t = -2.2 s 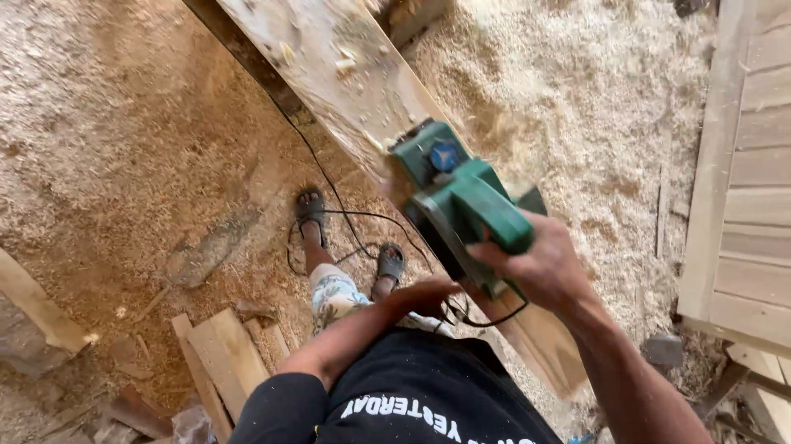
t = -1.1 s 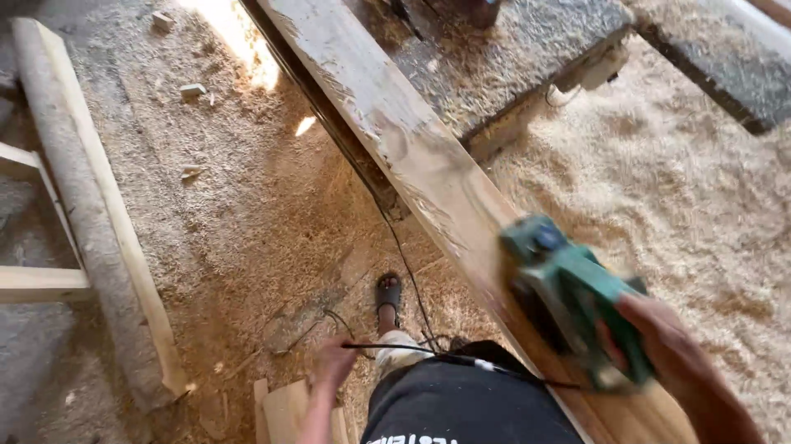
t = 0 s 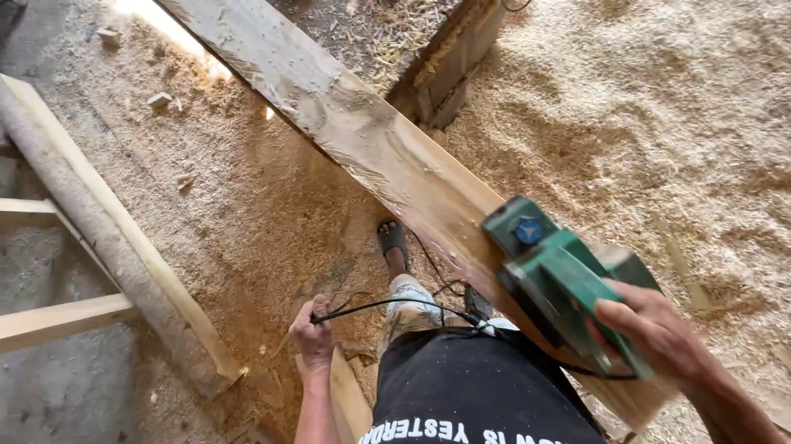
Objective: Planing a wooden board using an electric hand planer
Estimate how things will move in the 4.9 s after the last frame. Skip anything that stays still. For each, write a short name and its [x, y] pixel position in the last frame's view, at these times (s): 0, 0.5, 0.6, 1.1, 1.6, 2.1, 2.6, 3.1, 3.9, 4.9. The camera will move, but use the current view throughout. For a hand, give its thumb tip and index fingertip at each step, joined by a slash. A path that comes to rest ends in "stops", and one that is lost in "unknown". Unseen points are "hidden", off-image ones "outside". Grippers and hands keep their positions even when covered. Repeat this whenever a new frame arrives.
green electric hand planer: [562, 284] [348, 81] [307, 58] [445, 116] [621, 254] [431, 131] [274, 48] outside [408, 85] [512, 183]
black power cord: [402, 301] [352, 263] [326, 258] [334, 281] [445, 266] [367, 308] [303, 300] [374, 171] [345, 280] [397, 282]
left hand: [318, 300]/[325, 309] [259, 301]/[282, 304] [245, 305]/[270, 306] [247, 325]/[275, 297] [349, 180]/[375, 158] [322, 200]/[365, 178] [293, 198]/[345, 185] [299, 184]/[326, 187] [224, 248]/[261, 222] [289, 239]/[321, 230]
right hand: [596, 301]/[597, 339] [322, 55]/[342, 95] [270, 16]/[292, 61] [460, 98]/[476, 149] [676, 270]/[642, 279] [455, 136]/[463, 157] [270, 45]/[293, 78] outside [421, 59]/[431, 94] [550, 201]/[553, 234]

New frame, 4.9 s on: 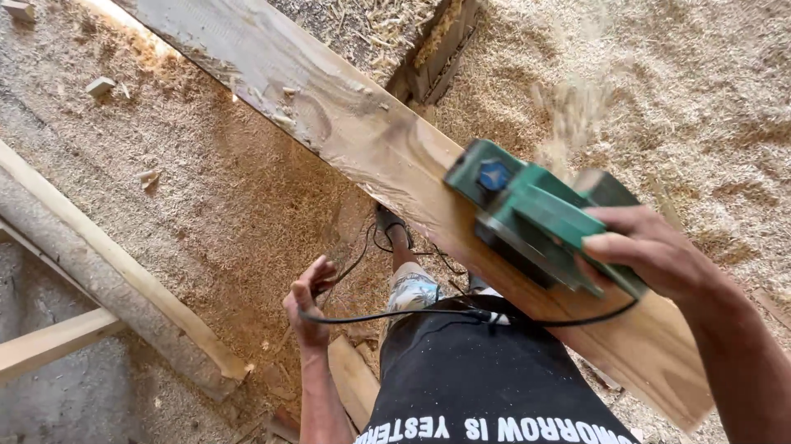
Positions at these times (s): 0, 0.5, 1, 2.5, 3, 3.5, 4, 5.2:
green electric hand planer: [538, 222] [409, 128] [284, 30] [718, 363] [547, 269] [344, 126] [310, 63] [566, 200]
black power cord: [414, 312] [374, 302] [340, 304] [541, 322] [442, 284] [370, 246] [321, 217] [479, 234]
left hand: [295, 288]/[325, 263] [242, 276]/[277, 253] [222, 282]/[258, 260] [450, 273]/[452, 252] [358, 300]/[357, 278] [319, 304]/[314, 290] [315, 299]/[312, 289] [433, 275]/[428, 287]
right hand: [585, 248]/[586, 275] [426, 136]/[444, 161] [259, 19]/[298, 50] outside/[744, 407] [594, 298]/[579, 312] [341, 99]/[365, 128] [280, 19]/[304, 58] [623, 205]/[602, 223]

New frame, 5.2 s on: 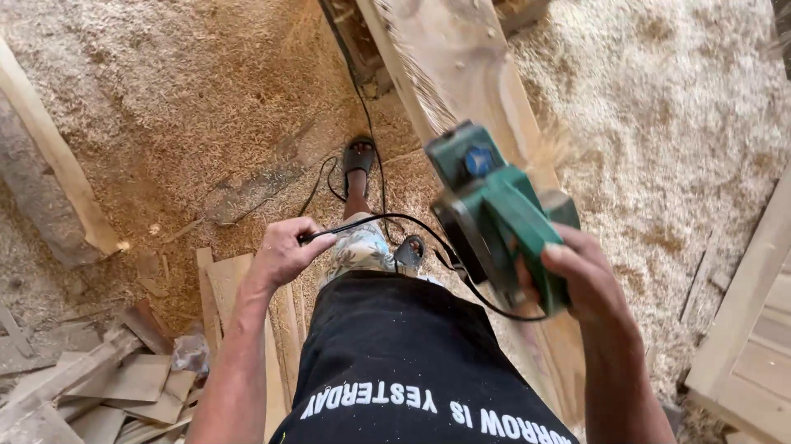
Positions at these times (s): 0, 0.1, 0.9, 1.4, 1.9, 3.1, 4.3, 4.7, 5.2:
green electric hand planer: [497, 222] [476, 167] [439, 94] [419, 55] [584, 410] [530, 407] outside outside [476, 184]
black power cord: [395, 216] [382, 198] [179, 101] [291, 116] [477, 271] [410, 334] [130, 1] [157, 40] [440, 195]
left hand: [333, 237]/[323, 247] [318, 233]/[310, 244] [177, 246]/[191, 243] [227, 195]/[224, 203] [458, 181]/[452, 126] [353, 293]/[361, 278] [37, 96]/[84, 97] [32, 100]/[79, 97] [375, 91]/[394, 43]
right hand: [543, 249]/[514, 255] [515, 179]/[490, 191] unknown

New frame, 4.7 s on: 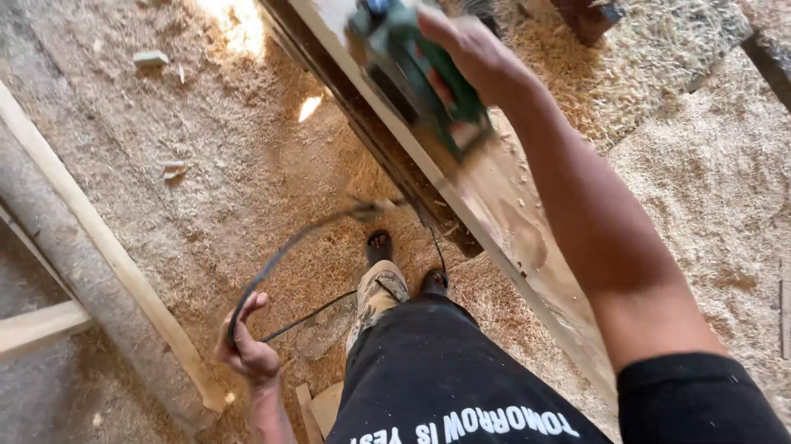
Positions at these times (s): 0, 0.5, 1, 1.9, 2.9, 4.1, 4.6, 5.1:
green electric hand planer: [418, 76] [600, 290] [707, 416] [554, 152] outside [677, 339] [631, 171] [664, 244]
black power cord: [303, 234] [605, 343] [639, 366] [429, 203] [245, 93] [609, 317] [531, 206] [414, 191]
left hand: [233, 321]/[255, 299] [525, 262]/[523, 210] [574, 295]/[590, 252] [336, 195]/[333, 165] [237, 170]/[225, 152] [543, 248]/[536, 230] [484, 232]/[483, 224] [364, 250]/[378, 200]

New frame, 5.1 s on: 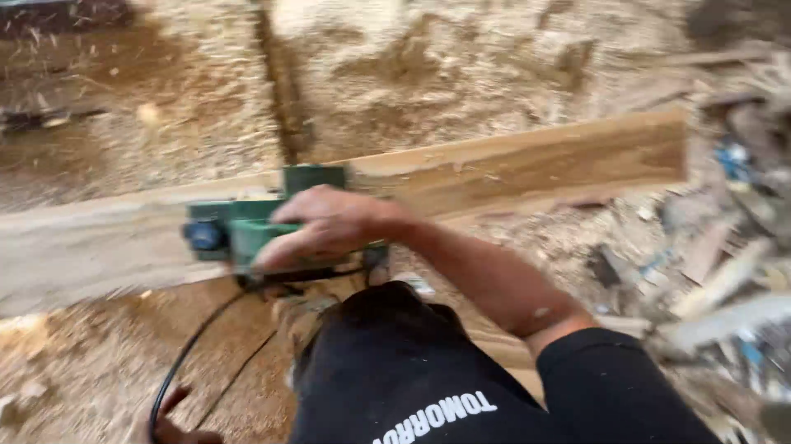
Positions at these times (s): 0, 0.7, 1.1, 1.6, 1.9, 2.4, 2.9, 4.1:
green electric hand planer: [278, 231] [475, 178] [184, 284] outside outside outside outside outside
black power cord: [198, 333] [327, 322] [134, 380] outside outside outside [114, 288] outside
left hand: [220, 429]/[182, 386] [180, 383]/[197, 364] outside/[115, 434] outside outside [227, 405]/[232, 403] outside [71, 409]/[33, 405]
right hand: [265, 263]/[300, 246] [544, 174]/[506, 178] [196, 283]/[232, 281] outside outside outside outside outside

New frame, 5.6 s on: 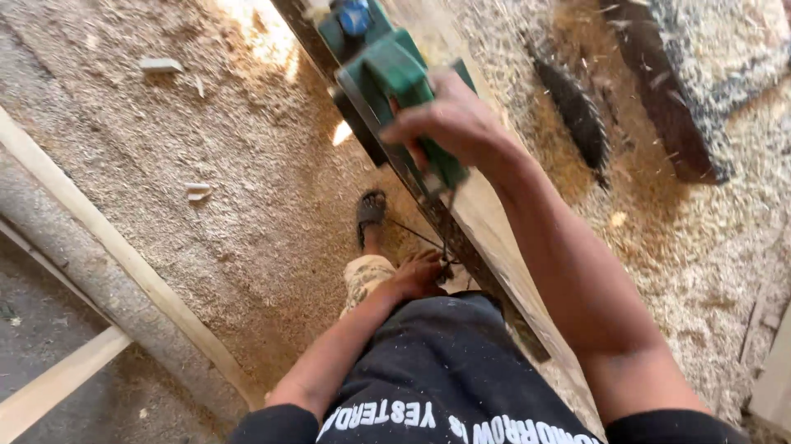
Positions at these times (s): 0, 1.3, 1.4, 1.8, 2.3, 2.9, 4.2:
green electric hand planer: [395, 96] [581, 378] [582, 372] [588, 323] [548, 266] [467, 112] [598, 340]
black power cord: [445, 241] [534, 358] [533, 355] [519, 330] [425, 294] [363, 239] [549, 327]
left hand: [449, 296]/[447, 271] [500, 272]/[522, 231] [501, 271]/[523, 229] [484, 265]/[495, 226] [386, 266]/[350, 221] [293, 213]/[237, 167] [513, 256]/[532, 214]
right hand: [383, 141]/[404, 127] [617, 411]/[586, 408] [613, 406]/[585, 405] [606, 346]/[607, 361] [547, 285]/[552, 307] [444, 105]/[440, 157] [626, 367]/[597, 348]

